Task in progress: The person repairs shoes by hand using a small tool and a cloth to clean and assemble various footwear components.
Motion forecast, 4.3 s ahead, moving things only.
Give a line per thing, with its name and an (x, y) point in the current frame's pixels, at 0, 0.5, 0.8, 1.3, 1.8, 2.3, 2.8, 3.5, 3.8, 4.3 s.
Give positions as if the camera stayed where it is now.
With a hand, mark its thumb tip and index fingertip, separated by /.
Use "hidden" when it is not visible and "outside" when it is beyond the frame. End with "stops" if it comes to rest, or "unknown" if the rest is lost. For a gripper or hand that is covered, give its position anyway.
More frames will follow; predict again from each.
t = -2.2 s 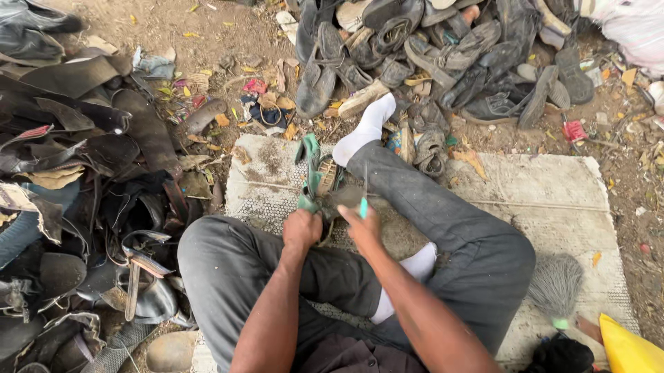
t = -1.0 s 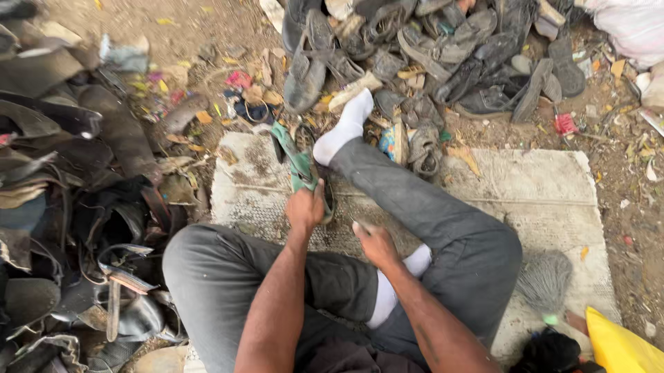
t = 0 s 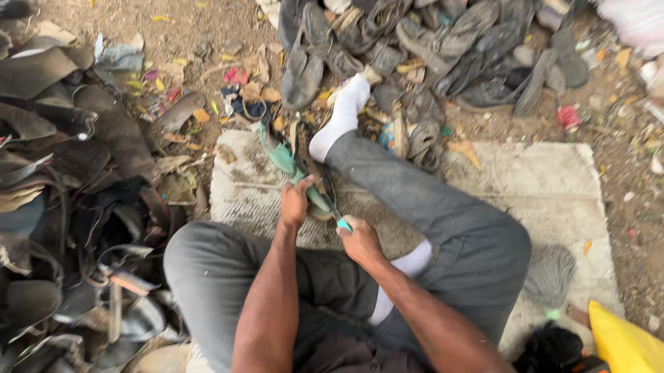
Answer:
knife with teal handle: (339, 219) (334, 244) (326, 211) (343, 212) (318, 176) (302, 150) (304, 164) (308, 184) (341, 200) (348, 208)
green shoe upper: (289, 169) (286, 169) (284, 174) (278, 165) (269, 152) (275, 158) (274, 169) (271, 188) (282, 206) (286, 211)
tan sole with white rim: (313, 172) (316, 171) (316, 169) (316, 181) (311, 158) (313, 142) (316, 166) stops
left hand: (309, 179)/(313, 183) (306, 180)/(305, 185) (299, 179)/(299, 188) (285, 183)/(280, 183) (295, 158)/(280, 145) (303, 165)/(295, 173) (302, 170)/(293, 181) (297, 184)/(289, 193) (306, 199)/(298, 210) (318, 215)/(309, 222)
right hand: (338, 232)/(343, 229) (328, 250)/(330, 251) (320, 227)/(318, 228) (343, 230)/(339, 223) (319, 182)/(317, 167) (315, 170)/(308, 151) (326, 189)/(318, 171) (318, 195)/(314, 185) (351, 211)/(339, 197) (358, 218)/(343, 203)

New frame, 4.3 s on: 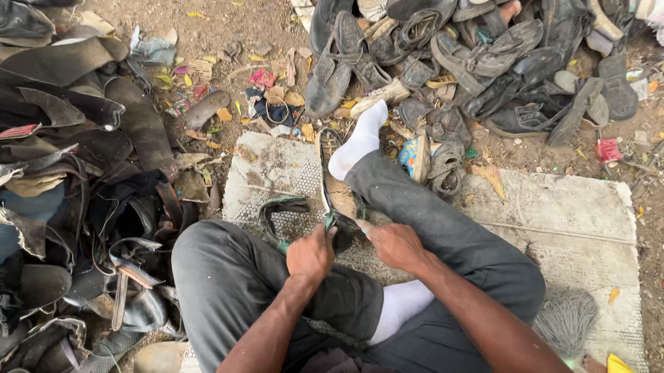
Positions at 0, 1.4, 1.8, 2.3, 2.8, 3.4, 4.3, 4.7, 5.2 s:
knife with teal handle: (361, 225) (387, 231) outside (480, 154) (318, 212) (356, 215) (341, 202) (351, 220) (341, 222)
tan sole with white rim: (338, 186) (342, 210) outside hidden hidden hidden hidden hidden hidden
small grey laced shoe upper: (447, 168) (447, 168) (447, 168) (459, 156) (307, 199) (326, 182) (318, 194) (322, 191) (323, 189)
left hand: (330, 229)/(320, 236) (293, 189)/(282, 178) (291, 172)/(281, 166) (301, 178)/(292, 174) (303, 202)/(293, 193) (321, 211)/(316, 199) (329, 198)/(320, 198) (331, 197)/(321, 197) (328, 195)/(323, 193)
right hand: (370, 237)/(357, 219) (366, 244)/(368, 240) (537, 169)/(543, 163) (462, 167)/(468, 175) (304, 217)/(314, 225) (361, 228)/(357, 235) (343, 212)/(346, 203) (352, 234)/(355, 221) (343, 227)/(342, 227)

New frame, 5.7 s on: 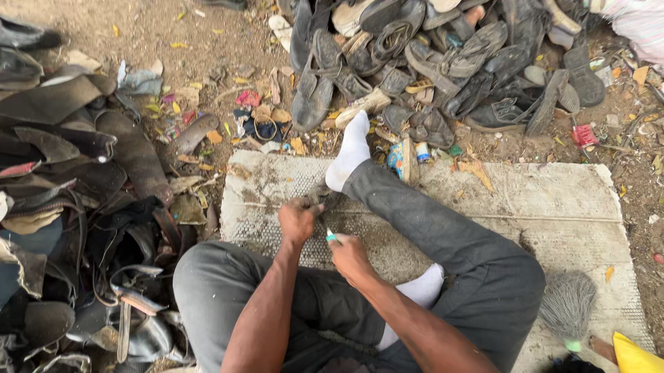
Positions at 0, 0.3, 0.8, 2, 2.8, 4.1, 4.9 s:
knife with teal handle: (330, 234) (329, 260) (347, 269) (343, 249) (372, 228) (348, 246) (347, 242)
small grey laced shoe upper: (315, 201) (314, 206) (328, 209) (343, 211) (329, 213) (320, 203) (345, 199)
left hand: (322, 204)/(312, 204) (323, 207)/(318, 207) (338, 209)/(330, 219) (341, 237)/(345, 217) (364, 233)/(357, 231) (329, 193)/(325, 206) (326, 212)/(322, 208)
right hand: (330, 240)/(329, 245) (331, 261)/(332, 259) (346, 280)/(348, 277) (341, 258)/(336, 258) (375, 233)/(378, 226) (349, 254)/(352, 251) (350, 253)/(352, 253)

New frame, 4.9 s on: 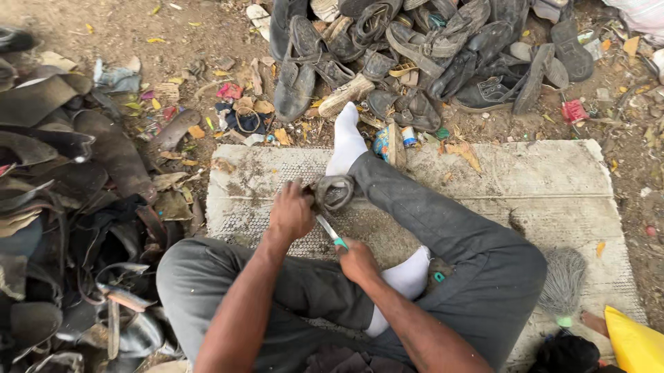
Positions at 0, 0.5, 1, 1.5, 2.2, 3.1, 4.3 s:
knife with teal handle: (335, 236) (332, 229) (316, 243) (323, 258) (331, 209) (322, 240) (306, 215)
small grey laced shoe upper: (330, 193) (332, 201) (332, 196) (324, 183) (293, 194) (265, 208) (284, 186)
small dark shoe sole: hidden hidden (330, 217) (336, 213) (322, 214) (319, 208) (326, 199)
left hand: (311, 207)/(307, 204) (324, 223)/(323, 218) (323, 216)/(322, 214) (319, 218)/(306, 207) (312, 203)/(308, 214) (280, 210)/(282, 212) (279, 197)/(279, 206)
right hand: (338, 247)/(340, 247) (333, 237)/(335, 236) (307, 253)/(310, 261) (321, 268)/(319, 273) (338, 219)/(338, 202) (329, 248)/(322, 231) (297, 236)/(310, 205)

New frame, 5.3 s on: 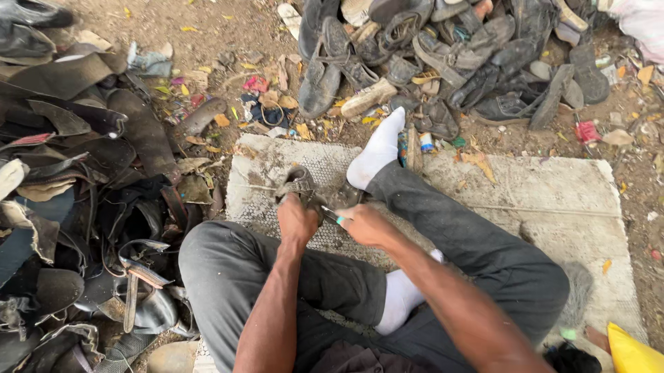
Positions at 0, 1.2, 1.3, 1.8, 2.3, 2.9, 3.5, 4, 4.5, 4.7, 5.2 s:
knife with teal handle: (336, 217) (371, 226) (371, 226) (370, 224) (393, 220) (552, 175) (436, 84) (420, 127) (567, 148) (412, 154) (377, 188)
small grey laced shoe upper: (298, 189) (172, 224) stops
small dark shoe sole: (337, 199) (351, 195) (353, 193) (348, 194) (344, 209) (524, 142) hidden hidden hidden hidden hidden
small grey insole: hidden hidden hidden (203, 142) (219, 106) (239, 62) stops
small tan-brown sole: hidden hidden hidden hidden hidden hidden hidden (402, 121) (572, 112) hidden hidden
blue patterned child's shoe: (409, 148) (409, 148) (409, 148) (409, 148) (409, 148) (409, 148) (409, 148) (409, 148) (409, 148) (406, 145) (346, 195)
left hand: (310, 208)/(303, 206) (341, 198)/(333, 196) (337, 192)/(332, 194) (252, 184)/(253, 184) (329, 215)/(331, 222) (306, 181)/(307, 190) (320, 225)/(315, 205) (321, 231)/(314, 202) (321, 232)/(313, 197) (323, 233)/(314, 197) (306, 181)/(300, 183)
right hand: (340, 220)/(335, 212) (374, 241)/(375, 223) (374, 241)/(374, 224) (374, 239)/(376, 220) (382, 223)/(383, 218) (458, 176)/(459, 173) (421, 81)/(420, 87) (410, 137)/(409, 141) (536, 125)/(558, 113) (397, 163)/(421, 144) (368, 196)/(365, 201)

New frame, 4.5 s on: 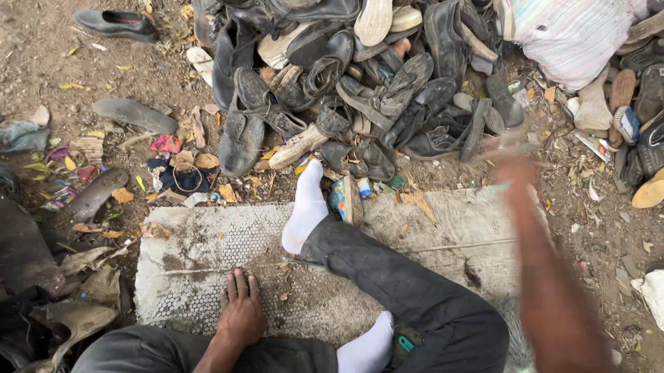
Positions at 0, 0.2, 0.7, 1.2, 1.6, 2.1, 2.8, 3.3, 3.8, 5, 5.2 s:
knife with teal handle: (500, 186) (353, 204) (319, 259) (310, 285) (304, 286) (294, 258) (307, 281) (315, 285) (306, 280) (312, 298) (306, 288)
blue patterned child's shoe: (347, 200) (345, 193) (285, 273) (269, 277) (270, 279) (275, 268) (271, 266) (275, 275) (276, 271) stops
left hand: (262, 316)/(248, 272) (265, 317)/(249, 273) (234, 267)/(229, 265) (262, 274)/(255, 260) (276, 284)/(266, 267) (272, 270)/(269, 267) (274, 266)/(268, 265) (278, 270)/(272, 268) (277, 265)/(270, 266) (274, 256)/(267, 261) (273, 260)/(267, 260)
right hand: (470, 164)/(487, 150) (339, 215)/(361, 190) (311, 271)/(308, 274) (308, 293)/(308, 283) (302, 295)/(304, 279) (294, 270)/(297, 256) (309, 291)/(311, 287) (320, 296)/(318, 283) (308, 290)/(309, 273) (317, 313)/(316, 293) (309, 298)/(308, 276)

